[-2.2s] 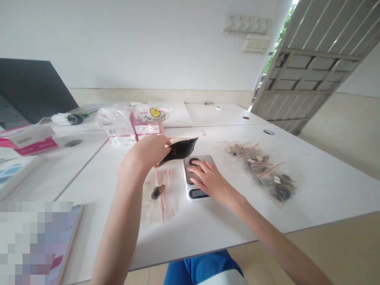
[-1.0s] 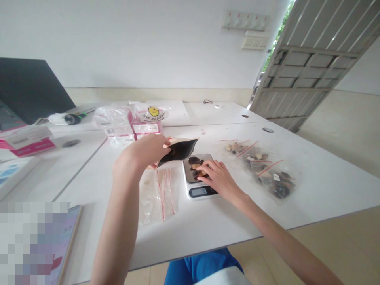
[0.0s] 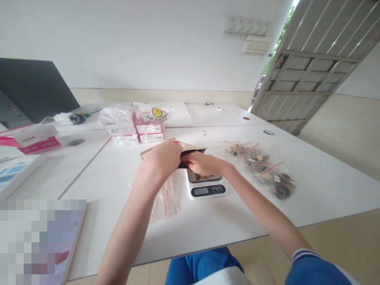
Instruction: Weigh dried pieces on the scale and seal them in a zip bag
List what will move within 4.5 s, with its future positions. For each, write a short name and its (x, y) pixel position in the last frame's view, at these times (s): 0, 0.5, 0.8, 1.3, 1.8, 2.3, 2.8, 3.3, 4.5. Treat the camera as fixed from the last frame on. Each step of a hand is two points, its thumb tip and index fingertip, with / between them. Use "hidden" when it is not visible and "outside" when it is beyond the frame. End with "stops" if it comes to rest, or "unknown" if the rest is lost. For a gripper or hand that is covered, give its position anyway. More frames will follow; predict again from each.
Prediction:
brown kraft paper pouch: (173, 150) (169, 154) (170, 154) (181, 154) (174, 151) (169, 150) (170, 151) (166, 140) (164, 137)
long tan dried piece: hidden hidden hidden hidden (201, 151) (211, 153) (218, 149) (225, 163) (226, 165)
left hand: (170, 158)/(174, 163) (179, 159)/(183, 164) (178, 156)/(184, 160) (169, 155)/(175, 158) (163, 147)/(167, 148) (162, 144)/(163, 146) (163, 144)/(162, 146) (155, 119)/(156, 117) (153, 116)/(153, 113)

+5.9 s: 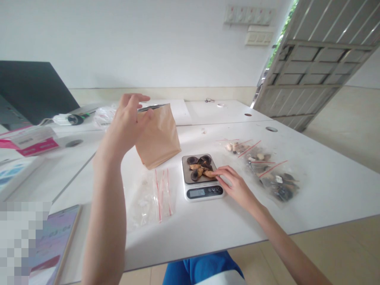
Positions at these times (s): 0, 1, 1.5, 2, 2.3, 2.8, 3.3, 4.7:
clear zip bag with red seal: hidden hidden (149, 196) (165, 190) (182, 197) (173, 169) (174, 169) (179, 171)
bunch of dried pieces: (199, 167) (199, 167) (199, 167) (199, 167) (199, 167) (199, 167) (198, 169) (190, 161)
right hand: (219, 177)/(210, 174) (231, 183)/(224, 178) (232, 182)/(225, 178) (197, 189)/(197, 175) (202, 177)/(204, 172) (214, 173)/(216, 162) (191, 175)/(193, 162) (180, 162)/(184, 153)

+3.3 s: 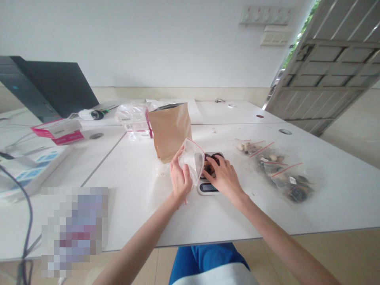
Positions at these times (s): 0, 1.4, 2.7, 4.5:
clear zip bag with red seal: (191, 162) (194, 165) (187, 159) (181, 173)
bunch of dried pieces: (211, 165) (207, 155) (206, 160) (182, 176)
left hand: (185, 165)/(182, 151) (190, 162)/(187, 150) (176, 156)/(178, 151) (167, 175)/(168, 162)
right hand: (204, 170)/(206, 159) (197, 156)/(200, 148) (202, 167)/(199, 155) (195, 144)/(183, 147)

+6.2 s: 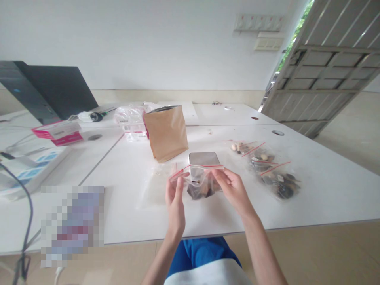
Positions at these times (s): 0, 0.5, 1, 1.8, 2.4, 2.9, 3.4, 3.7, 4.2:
clear zip bag with red seal: (199, 182) (203, 189) (204, 192) (206, 191) (206, 192) (204, 193) stops
bunch of dried pieces: (199, 190) (203, 194) (202, 197) (205, 196) (205, 196) (203, 197) stops
left hand: (180, 177)/(184, 174) (181, 178)/(187, 178) (181, 179)/(185, 182) (189, 180)/(190, 183) (194, 180)/(195, 181) (191, 181)/(192, 182) (195, 184)/(197, 183) (196, 184)/(197, 185) (201, 185)/(200, 186)
right hand: (213, 170)/(206, 171) (225, 173)/(221, 176) (231, 175)/(223, 182) (227, 178)/(224, 178) (220, 179)/(217, 179) (221, 180)/(221, 182) (218, 182)/(213, 182) (219, 182)/(217, 182) (212, 183)/(210, 183)

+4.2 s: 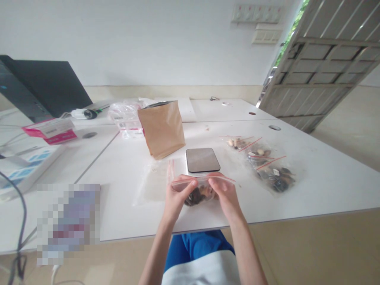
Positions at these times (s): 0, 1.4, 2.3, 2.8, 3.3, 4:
brown kraft paper pouch: (162, 130) (162, 130) (162, 130) (162, 130) (162, 130) (169, 133)
clear zip bag with red seal: (201, 191) (199, 189) (198, 185) (207, 178) (235, 141) (228, 153)
bunch of dried pieces: (199, 195) (198, 193) (197, 189) (205, 184) (236, 147) (224, 156)
left hand: (197, 180)/(196, 182) (198, 181)/(196, 182) (197, 178)/(197, 179) (193, 163)/(204, 171) (153, 129)/(150, 119) (157, 117)/(155, 109)
right hand: (208, 178)/(207, 178) (205, 178)/(203, 180) (200, 175)/(199, 176) (232, 161)/(219, 168) (251, 125)/(245, 133) (219, 144)/(215, 139)

